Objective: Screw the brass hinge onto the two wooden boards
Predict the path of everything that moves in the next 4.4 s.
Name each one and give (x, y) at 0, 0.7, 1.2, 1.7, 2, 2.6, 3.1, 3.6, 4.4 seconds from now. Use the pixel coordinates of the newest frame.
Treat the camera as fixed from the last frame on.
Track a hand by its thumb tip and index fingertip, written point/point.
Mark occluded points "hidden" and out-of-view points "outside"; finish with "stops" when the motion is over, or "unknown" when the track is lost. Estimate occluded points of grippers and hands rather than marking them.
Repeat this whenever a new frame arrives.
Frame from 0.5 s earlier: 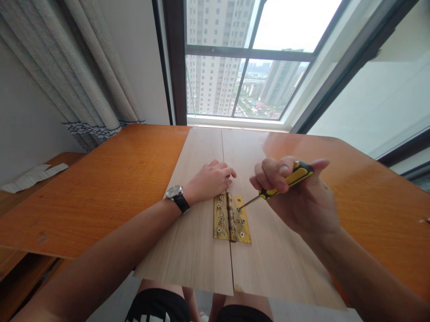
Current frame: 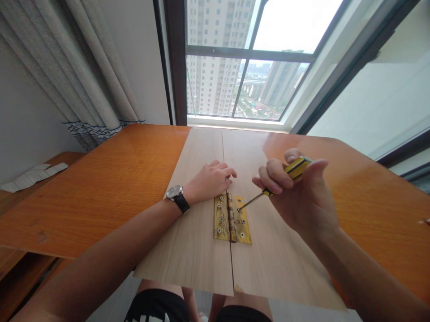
left hand: (231, 180)/(234, 180) (228, 178)/(234, 181) (229, 179)/(234, 181) (230, 179)/(233, 182) (232, 184)/(234, 182) (240, 193)/(237, 184) (239, 191)/(236, 185) (239, 190)/(235, 185) (237, 186)/(232, 186)
right hand: (332, 155)/(293, 167) (341, 151)/(291, 183) (315, 161)/(295, 167) (322, 151)/(286, 175) (337, 153)/(292, 161) (323, 156)/(283, 166) (336, 160)/(294, 170) (311, 158)/(287, 147) (313, 151)/(302, 160)

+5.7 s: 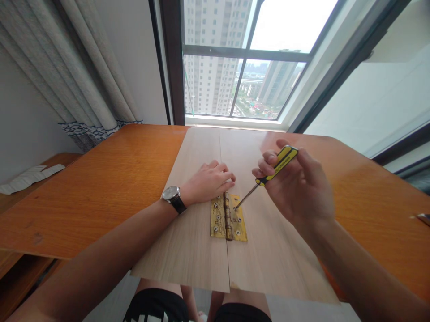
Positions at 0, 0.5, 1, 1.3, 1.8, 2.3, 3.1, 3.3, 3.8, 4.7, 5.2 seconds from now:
left hand: (234, 183)/(232, 184) (234, 183)/(232, 183) (233, 182)/(232, 183) (232, 182)/(231, 184) (232, 182)/(231, 184) (232, 182)/(231, 183) (232, 171)/(234, 177) (218, 151)/(226, 162) (234, 172)/(236, 176) (238, 212)/(232, 208) (233, 209)/(231, 210)
right hand: (298, 146)/(283, 148) (301, 151)/(280, 151) (296, 147)/(293, 148) (293, 153)/(297, 153) (299, 162)/(289, 155) (294, 158)/(289, 139) (280, 167)/(280, 142) (263, 172)/(280, 134) (261, 174)/(279, 139) (273, 170)/(285, 131) (273, 170)/(293, 126)

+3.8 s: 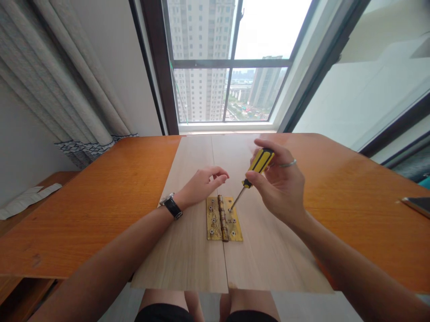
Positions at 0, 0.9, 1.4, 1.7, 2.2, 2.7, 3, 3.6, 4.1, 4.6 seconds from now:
left hand: (225, 175)/(228, 179) (233, 213)/(227, 211) (228, 211)/(226, 212) (230, 211)/(226, 212) (232, 213)/(229, 212) (228, 212)/(226, 212) (229, 212)/(225, 211) stops
right hand: (245, 175)/(256, 142) (255, 170)/(259, 135) (255, 170)/(265, 131) (247, 174)/(261, 134) (249, 177)/(264, 133) (249, 171)/(265, 131) (252, 172)/(263, 135) (258, 166)/(262, 135) (261, 163)/(268, 128) (249, 168)/(266, 128)

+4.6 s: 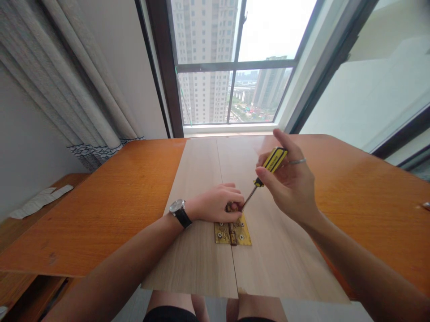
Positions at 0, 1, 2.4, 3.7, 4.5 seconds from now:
yellow and black screwdriver: (262, 178) (270, 183) (263, 177) (259, 176) (263, 177)
left hand: (239, 214)/(232, 215) (247, 218)/(236, 215) (244, 215)/(236, 215) (241, 210)/(242, 218) (239, 210)/(243, 218)
right hand: (257, 171)/(274, 131) (268, 174)/(283, 132) (255, 176)/(269, 134) (261, 169)/(267, 135) (267, 167)/(267, 137)

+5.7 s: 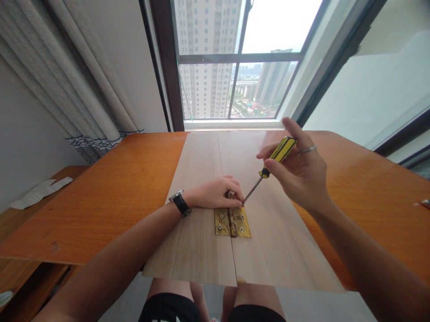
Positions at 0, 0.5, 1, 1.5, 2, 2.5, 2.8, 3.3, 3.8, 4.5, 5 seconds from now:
yellow and black screwdriver: (269, 169) (286, 156) (283, 172) (275, 181) (273, 185) (258, 190) (253, 191) (255, 189) (269, 204) (254, 200) (258, 194)
small metal screw: (242, 204) (239, 186) (206, 187) stops
left hand: (243, 205)/(239, 209) (238, 187)/(238, 190) (206, 175)/(206, 177) (204, 183)/(201, 184) (206, 185)/(201, 186) (211, 187)/(207, 188) (212, 187)/(207, 188) (218, 185)/(207, 186) (221, 182)/(212, 183) (228, 188)/(222, 190) (229, 188)/(222, 191)
right hand: (263, 163)/(285, 119) (295, 142)/(324, 112) (288, 143)/(289, 128) (297, 149)/(294, 151) (288, 161)/(286, 157) (265, 188)/(267, 153) (258, 189)/(263, 150) (262, 185)/(262, 173) (347, 181)/(273, 204) (292, 182)/(263, 210) (308, 173)/(264, 190)

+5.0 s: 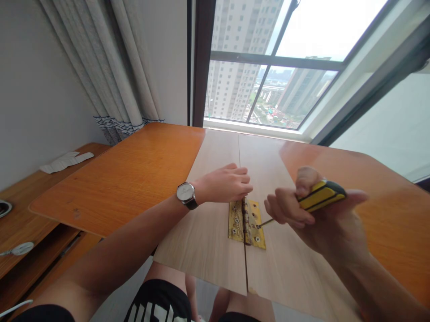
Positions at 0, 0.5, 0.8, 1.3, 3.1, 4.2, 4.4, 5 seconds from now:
yellow and black screwdriver: (298, 207) (301, 215) (311, 206) (304, 203) (292, 209) (296, 203) (295, 201) (290, 195)
left hand: (247, 193)/(238, 195) (258, 213)/(259, 216) (257, 220)/(267, 230) (276, 224)/(278, 229) (280, 236)/(263, 226) (275, 232)/(262, 228) (277, 227)/(273, 231) (277, 224)/(267, 227)
right hand: (378, 196)/(306, 204) (366, 189)/(307, 217) outside/(320, 201) (369, 172)/(305, 194) (389, 182)/(300, 203) (300, 196)/(291, 170) (299, 196)/(271, 177) (289, 181)/(288, 166)

